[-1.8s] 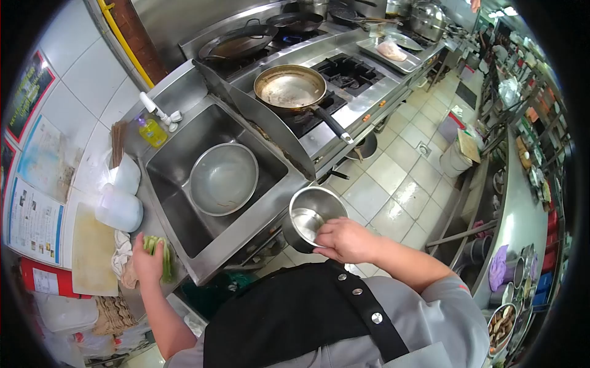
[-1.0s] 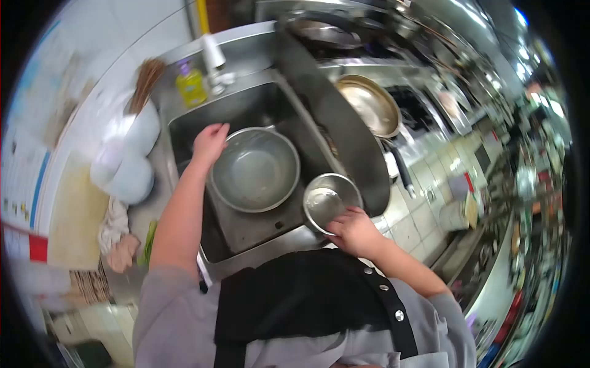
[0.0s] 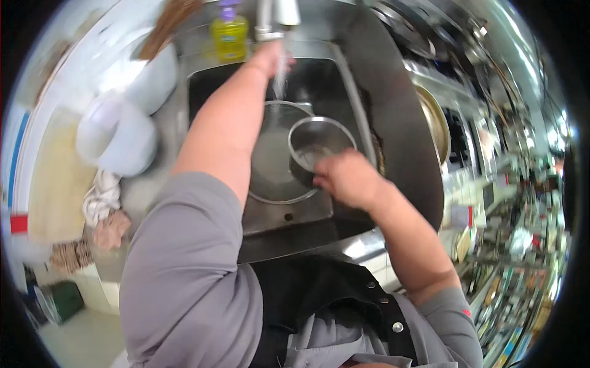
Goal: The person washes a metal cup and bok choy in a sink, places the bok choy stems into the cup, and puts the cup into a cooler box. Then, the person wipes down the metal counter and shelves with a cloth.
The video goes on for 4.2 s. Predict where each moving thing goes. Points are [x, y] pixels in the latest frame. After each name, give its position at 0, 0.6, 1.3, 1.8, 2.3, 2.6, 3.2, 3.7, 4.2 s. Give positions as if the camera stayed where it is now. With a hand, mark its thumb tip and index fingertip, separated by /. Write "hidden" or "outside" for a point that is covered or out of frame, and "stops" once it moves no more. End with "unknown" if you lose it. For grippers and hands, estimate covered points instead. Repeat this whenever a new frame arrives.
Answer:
stainless steel cup: [320, 151] [261, 61] [280, 89] [277, 91] [287, 115] [281, 157] [301, 149] [306, 128] [296, 124]
green scouring pad: hidden hidden hidden [93, 84] [275, 132] [273, 116] hidden hidden [330, 121]
left hand: [287, 38]/[287, 46] [94, 75]/[95, 84] [118, 136]/[119, 127] [87, 93]/[90, 75] [270, 123]/[272, 108] [279, 113]/[271, 109] [285, 121]/[279, 142] [269, 125]/[284, 121] [260, 111]/[278, 111]
right hand: [320, 182]/[328, 177] [264, 60]/[274, 61] [295, 116]/[298, 111] [292, 118]/[294, 111] [296, 112]/[286, 101] [277, 136]/[277, 102] [309, 117]/[303, 115] [329, 135]/[317, 132] [338, 130]/[334, 114]

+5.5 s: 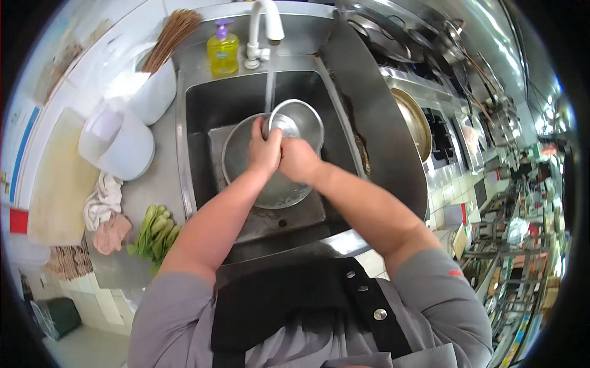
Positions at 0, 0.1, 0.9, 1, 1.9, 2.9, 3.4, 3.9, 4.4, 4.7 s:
stainless steel cup: [297, 127] [288, 141] [279, 137] [281, 137] [256, 124] [275, 91] [267, 97] [266, 89] [277, 101] [266, 86]
green scouring pad: hidden hidden hidden [295, 128] [261, 146] hidden hidden hidden hidden hidden
left hand: [279, 130]/[261, 119] [272, 131]/[259, 119] [259, 137]/[260, 127] [264, 139]/[265, 131] [233, 126]/[230, 117] [269, 70]/[267, 64] [254, 85]/[245, 76] [250, 95]/[247, 92] [254, 99]/[252, 89] [246, 85]/[252, 89]
right hand: [277, 159]/[272, 154] [288, 168]/[283, 161] [297, 161]/[297, 148] [303, 138]/[298, 124] [251, 141]/[252, 137] [272, 67]/[270, 68] [273, 74]/[271, 75] [270, 76]/[269, 81] [273, 113]/[272, 110] [251, 122]/[255, 109]

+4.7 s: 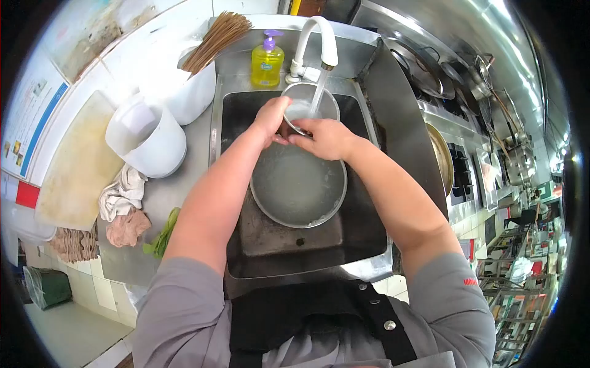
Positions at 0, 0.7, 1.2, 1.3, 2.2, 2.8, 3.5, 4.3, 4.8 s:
stainless steel cup: [311, 108] [307, 87] [319, 138] [324, 137] [318, 121] [318, 120] [307, 120] [307, 110] [304, 119]
left hand: [291, 103]/[294, 108] [304, 83]/[286, 78] [320, 107]/[318, 110] [333, 109]/[328, 101] [303, 124]/[302, 118] [298, 108]/[295, 106] [297, 100]/[287, 100] [289, 99]/[294, 107] [290, 90]/[289, 103]
right hand: [293, 142]/[297, 129] [325, 81]/[313, 78] [324, 109]/[324, 117] [317, 100]/[315, 107] [308, 103]/[306, 107] [308, 134]/[314, 133] [307, 104]/[302, 110] [302, 130]/[298, 124] [308, 114]/[315, 111]

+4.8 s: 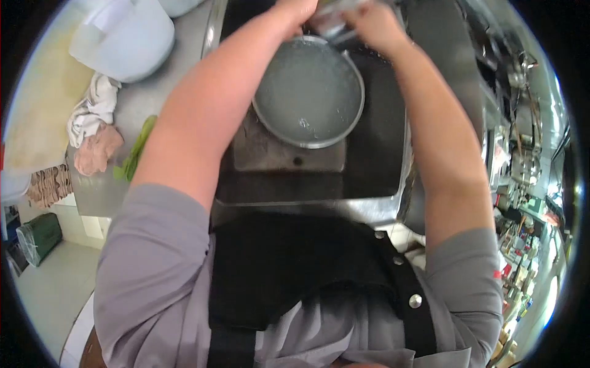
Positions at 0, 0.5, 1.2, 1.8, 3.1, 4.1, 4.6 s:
stainless steel cup: [336, 20] [352, 40] [375, 74] [351, 25] [346, 133] [84, 173] [84, 173]
bunch of bok choy: [136, 150] [136, 150] [136, 150] [136, 150] [136, 150] [136, 150] [142, 138]
pink cloth: [98, 149] [98, 149] [98, 149] [98, 149] [88, 124] stops
left hand: outside/[320, 0] [301, 2]/[314, 11] [353, 22]/[354, 31] [309, 50]/[302, 53] [89, 116]/[95, 116] [75, 228]/[76, 210] [141, 140]/[134, 118]
right hand: [344, 15]/[352, 15] [356, 15]/[356, 7] [420, 64]/[410, 58] [388, 20]/[379, 15] [376, 125]/[354, 120] [128, 132]/[119, 116] [304, 140]/[302, 129]

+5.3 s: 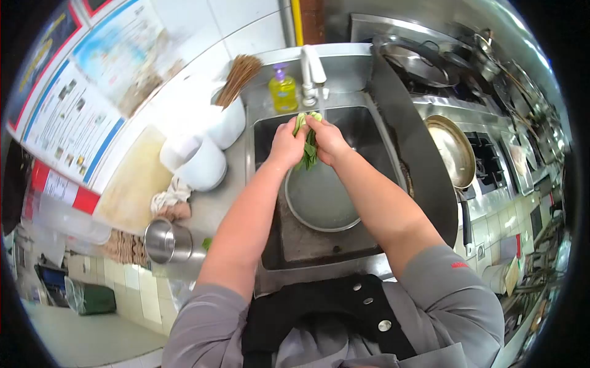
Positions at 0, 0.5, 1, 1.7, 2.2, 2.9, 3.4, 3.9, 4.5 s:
bunch of bok choy: [308, 138] [331, 138] [333, 140] [335, 135] [334, 133] [326, 127] stops
left hand: [304, 127]/[298, 119] [319, 119]/[320, 119] [323, 126]/[324, 119] [326, 128]/[330, 128] [320, 122]/[324, 122] [319, 113]/[320, 111] [317, 121]/[316, 114] [319, 121]/[319, 115] [319, 119]/[321, 112]
right hand: [307, 117]/[302, 118] [327, 122]/[325, 118] [331, 125]/[330, 120] [327, 123]/[328, 118] [326, 116]/[326, 118] [324, 104]/[322, 109] [327, 117]/[327, 114] [322, 114]/[323, 112] [322, 116]/[321, 111]

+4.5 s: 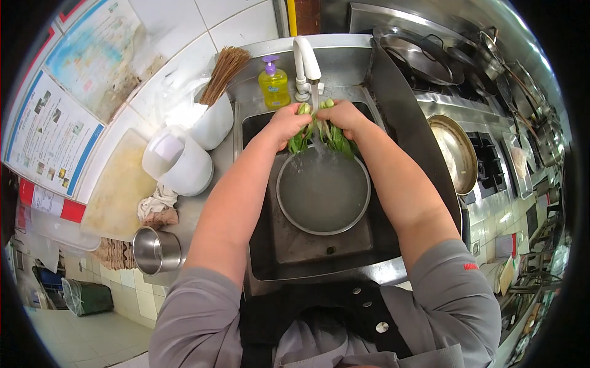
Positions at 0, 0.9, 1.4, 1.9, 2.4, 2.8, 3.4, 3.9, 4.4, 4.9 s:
bunch of bok choy: [319, 130] [318, 135] [318, 132] [319, 133] [317, 135] [311, 135] [311, 136] [310, 137] [312, 131] [303, 141]
left hand: [313, 119]/[315, 111] [317, 114]/[313, 108] [313, 114]/[309, 107] [314, 108]/[312, 108] [313, 113]/[310, 106] [318, 119]/[309, 105] [310, 116]/[309, 110] [311, 117]/[310, 113] [322, 106]/[319, 107] [308, 129]/[302, 121]
right hand: [317, 115]/[315, 110] [315, 121]/[310, 118] [318, 117]/[315, 115] [319, 117]/[316, 115] [317, 109]/[312, 115] [314, 109]/[310, 111] [320, 116]/[321, 118] [322, 116]/[321, 116] [318, 115]/[318, 118] [322, 156]/[317, 148]

